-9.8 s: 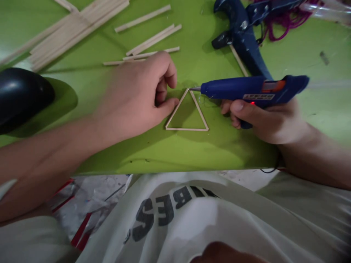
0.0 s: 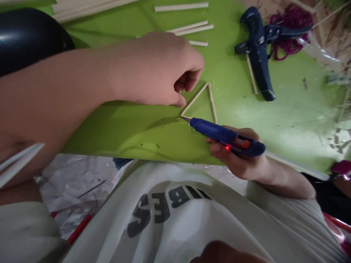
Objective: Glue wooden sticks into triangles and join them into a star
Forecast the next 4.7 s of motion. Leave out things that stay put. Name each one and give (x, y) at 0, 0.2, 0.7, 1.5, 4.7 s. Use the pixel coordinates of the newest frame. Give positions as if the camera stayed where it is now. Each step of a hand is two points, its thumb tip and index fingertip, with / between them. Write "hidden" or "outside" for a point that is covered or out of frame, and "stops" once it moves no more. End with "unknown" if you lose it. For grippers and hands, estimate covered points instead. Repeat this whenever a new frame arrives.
blue hot glue gun: (229, 138) (227, 140) (226, 142) (225, 141) outside
left hand: (177, 101)/(182, 91) (179, 104)/(181, 91) (177, 103)/(182, 91) (181, 108)/(182, 92) (179, 99)/(179, 86)
right hand: (208, 151)/(214, 151) (206, 151)/(215, 152) (206, 150)/(215, 152) (206, 150)/(216, 152) outside

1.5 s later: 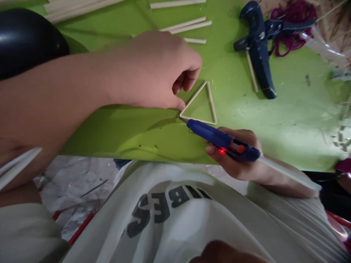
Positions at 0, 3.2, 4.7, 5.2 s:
blue hot glue gun: (224, 142) outside (296, 124) (296, 124)
left hand: (180, 108)/(180, 92) (177, 98)/(177, 85) (178, 93)/(180, 86) (176, 93)/(180, 87)
right hand: (205, 150)/(216, 152) outside (242, 115)/(234, 115) (203, 104)/(196, 109)

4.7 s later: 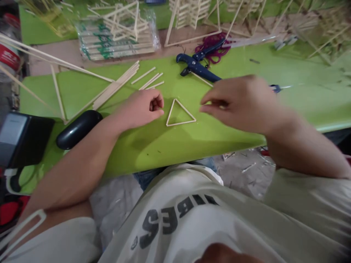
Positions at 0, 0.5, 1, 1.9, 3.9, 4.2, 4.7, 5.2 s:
left hand: (161, 114)/(160, 110) (160, 115)/(160, 110) (160, 114)/(160, 111) (159, 115)/(161, 111) (162, 114)/(166, 114) (172, 128)/(166, 119) (170, 123)/(167, 122) (170, 121)/(170, 120)
right hand: (199, 108)/(198, 110) (180, 114)/(180, 118) (185, 106)/(186, 113) (186, 118)/(190, 124) (194, 105)/(197, 104) (196, 124)/(204, 118) (196, 122)/(197, 118) (192, 120)/(195, 115)

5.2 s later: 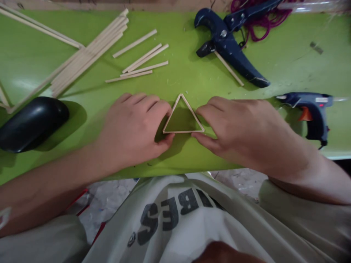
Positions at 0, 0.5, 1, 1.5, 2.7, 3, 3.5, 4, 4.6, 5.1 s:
left hand: (169, 127)/(169, 123) (168, 129)/(170, 113) (171, 129)/(174, 116) (169, 132)/(173, 116) (167, 133)/(168, 119) (168, 133)/(168, 122) (170, 138)/(173, 120) (170, 126)/(172, 132) (169, 124)/(168, 134) (170, 125)/(165, 135)
right hand: (200, 129)/(205, 121) (199, 127)/(198, 118) (198, 128)/(200, 121) (198, 129)/(200, 122) (197, 106)/(193, 112) (194, 104)/(192, 111) (203, 106)/(197, 114) (205, 108)/(194, 116) (219, 87)/(213, 89) (260, 58)/(244, 53)

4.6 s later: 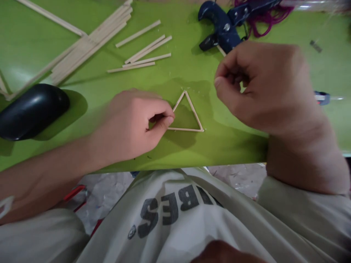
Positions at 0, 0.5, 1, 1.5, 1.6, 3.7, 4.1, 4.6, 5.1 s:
left hand: (171, 115)/(169, 126) (171, 117)/(166, 127) (168, 110)/(165, 117) (166, 110)/(164, 114) (167, 110)/(164, 114) (178, 127)/(172, 130) (148, 75)/(146, 87) (158, 92)/(155, 89) (174, 126)/(171, 105)
right hand: (221, 80)/(215, 82) (263, 51)/(247, 46) unknown

